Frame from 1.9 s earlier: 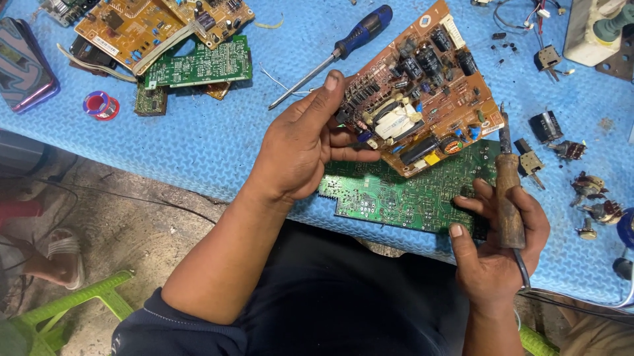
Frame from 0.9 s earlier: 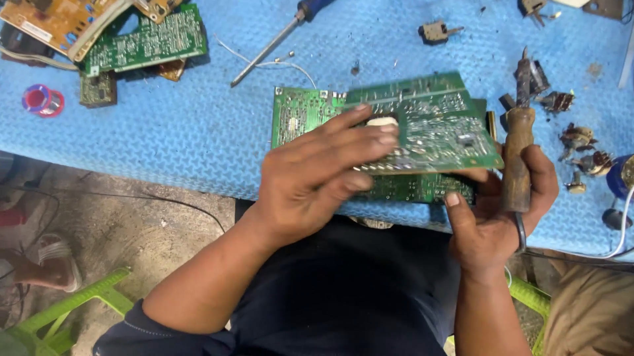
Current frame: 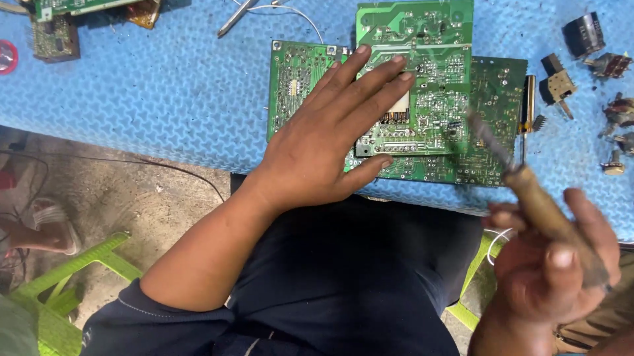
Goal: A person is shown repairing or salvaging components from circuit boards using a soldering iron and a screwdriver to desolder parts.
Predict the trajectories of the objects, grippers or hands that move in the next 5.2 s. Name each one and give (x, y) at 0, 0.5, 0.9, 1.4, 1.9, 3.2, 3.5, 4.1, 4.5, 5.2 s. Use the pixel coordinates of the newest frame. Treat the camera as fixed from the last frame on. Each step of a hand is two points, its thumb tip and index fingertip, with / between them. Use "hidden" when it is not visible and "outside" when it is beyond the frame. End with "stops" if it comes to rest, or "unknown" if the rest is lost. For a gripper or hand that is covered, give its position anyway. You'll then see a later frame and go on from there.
wooden-handled soldering iron: (535, 201) (487, 240) (478, 235) (477, 231) (477, 225) (473, 230) (472, 232) (464, 233) stops
left hand: (387, 159)/(406, 81) (389, 156)/(404, 90) (391, 156)/(403, 93) (390, 156)/(404, 95) stops
right hand: (557, 246)/(575, 197) (507, 281)/(517, 233) (486, 274)/(500, 229) (493, 271)/(502, 230) (486, 259)/(499, 227) (470, 262)/(493, 234) (468, 262)/(486, 241) (456, 260)/(471, 245) (453, 260)/(469, 244) (455, 269)/(476, 235)

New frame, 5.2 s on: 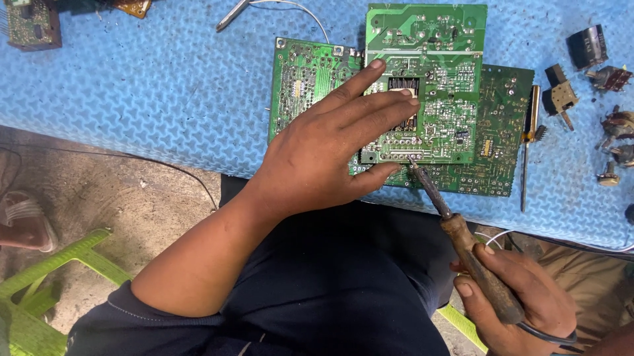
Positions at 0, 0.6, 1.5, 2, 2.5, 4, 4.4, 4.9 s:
green and brown circuit board with transformer: (423, 84) (424, 83) (425, 83) (424, 83) (425, 82) (424, 86) (422, 91) (448, 79)
wooden-handled soldering iron: (468, 244) (473, 242) (527, 131) (511, 128) (511, 126) (510, 132) (509, 133) (529, 129)
left hand: (395, 163)/(414, 106) (394, 165)/(415, 99) (335, 107)/(365, 54) (335, 110)/(366, 58) (361, 110)/(378, 65) (401, 103)/(402, 85) outside (502, 123)/(501, 115)
right hand: (456, 278)/(478, 245) (471, 276)/(491, 244) (457, 174)/(541, 149) (447, 168)/(520, 141) (447, 167)/(521, 140) (444, 168)/(514, 138) (445, 165)/(515, 139) (458, 165)/(534, 133)

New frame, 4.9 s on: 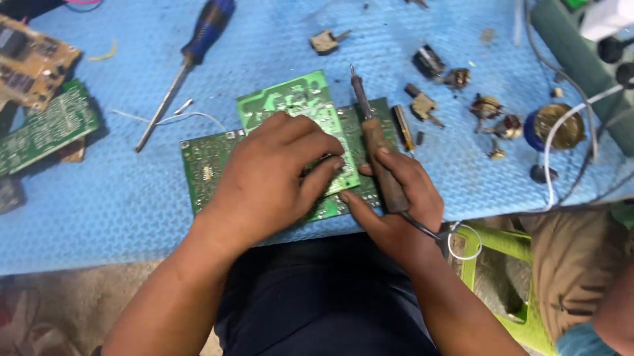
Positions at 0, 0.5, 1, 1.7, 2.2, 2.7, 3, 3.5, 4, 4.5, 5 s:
green and brown circuit board with transformer: (300, 136) (281, 142) stops
wooden-handled soldering iron: (379, 150) (479, 154) (481, 150) (466, 149) (410, 143) (386, 140) (377, 140) stops
small amber-handled screwdriver: (408, 146) (416, 178) (413, 164) (255, 56) (185, 76) (185, 94) (235, 78) (241, 70) (243, 74) (253, 78) (254, 78)
left hand: (336, 161)/(334, 155) (414, 137)/(408, 147) (417, 129)/(420, 134) (254, 65)/(273, 53) (203, 90)/(188, 63) (156, 90)/(185, 73) (233, 73)/(237, 69) (244, 65)/(244, 37) (256, 77)/(241, 35) (266, 82)/(252, 39) (265, 82)/(251, 41)
right hand: (344, 194)/(381, 153) (438, 203)/(495, 170) (440, 195)/(500, 161) (427, 198)/(484, 163) (364, 192)/(421, 155) (358, 189)/(400, 147) (344, 191)/(385, 148) stops

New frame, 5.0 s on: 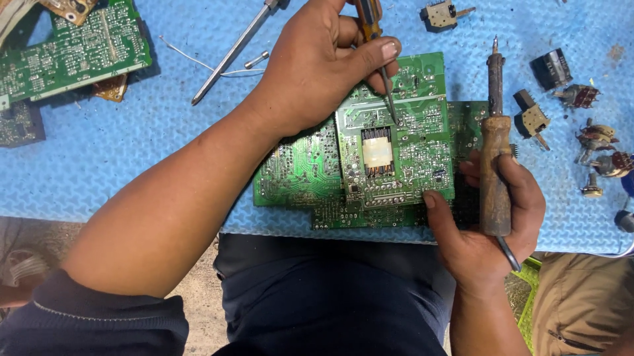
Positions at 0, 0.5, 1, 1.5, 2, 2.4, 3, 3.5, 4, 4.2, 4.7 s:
green and brown circuit board with transformer: (394, 131) (394, 131) (394, 131) (394, 131) (394, 131) (390, 134) (418, 124) (465, 135) (411, 134) (418, 131) (407, 130)
wooden-handled soldering iron: (496, 150) (472, 197) (478, 204) (475, 204) (479, 202) (470, 176) (495, 180) (534, 170) (506, 179) (504, 181) (495, 181)
small amber-handled screwdriver: (374, 40) (373, 40) (373, 39) (373, 39) (356, 23) (321, 22) (313, 31) (321, 45) (311, 48) (317, 52) (313, 54)
left hand: (391, 48)/outside (392, 51)/outside (390, 46)/outside (392, 47)/outside (376, 24)/(379, 23) (354, 52)/(347, 29) (361, 54)/(383, 31) (389, 61)/(401, 47) (370, 54)/(380, 60) (370, 56)/(390, 51) (362, 59)/(377, 51)
right hand: (430, 198)/(506, 164) (473, 221)/(494, 191) (487, 235)/(500, 204) (482, 232)/(497, 204) (489, 236)/(507, 203) (421, 214)/(488, 189) (456, 209)/(519, 189) (501, 212)/(563, 194) (438, 212)/(529, 188) (441, 213)/(531, 193) (428, 212)/(522, 194)

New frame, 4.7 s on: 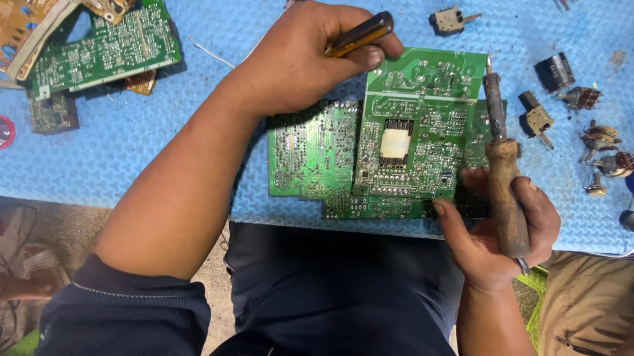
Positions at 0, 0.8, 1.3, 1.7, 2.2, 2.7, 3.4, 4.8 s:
green and brown circuit board with transformer: (420, 124) (411, 124) (412, 125) (412, 125) (411, 127) stops
wooden-handled soldering iron: (504, 173) (486, 197) (480, 198) stops
small amber-handled screwdriver: (335, 49) (340, 62) (340, 62) (341, 63) (340, 66) (343, 69) stops
left hand: (380, 55)/(394, 47) (375, 71)/(379, 63) (379, 70)/(379, 69) (378, 70)/(376, 70) (377, 72)/(386, 65) (378, 76)/(395, 60) stops
right hand: (438, 205)/(530, 184) (481, 219)/(511, 195) (470, 217)/(496, 191) stops

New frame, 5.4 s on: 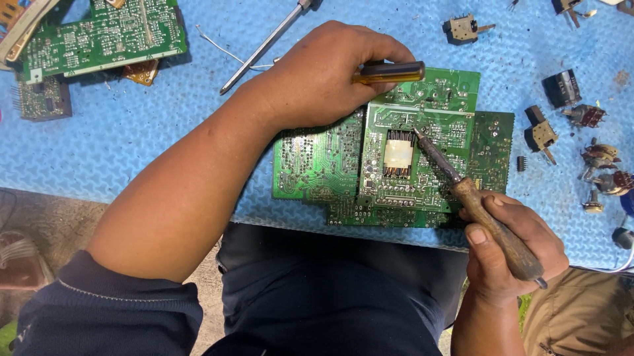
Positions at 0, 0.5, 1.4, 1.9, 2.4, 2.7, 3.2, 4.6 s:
right hand: (472, 229)/(495, 205) (465, 231)/(487, 211) (458, 230)/(475, 219) (456, 230)/(475, 218) (457, 230)/(475, 218) (457, 229)/(474, 218) (459, 230)/(479, 216) (465, 229)/(487, 212)

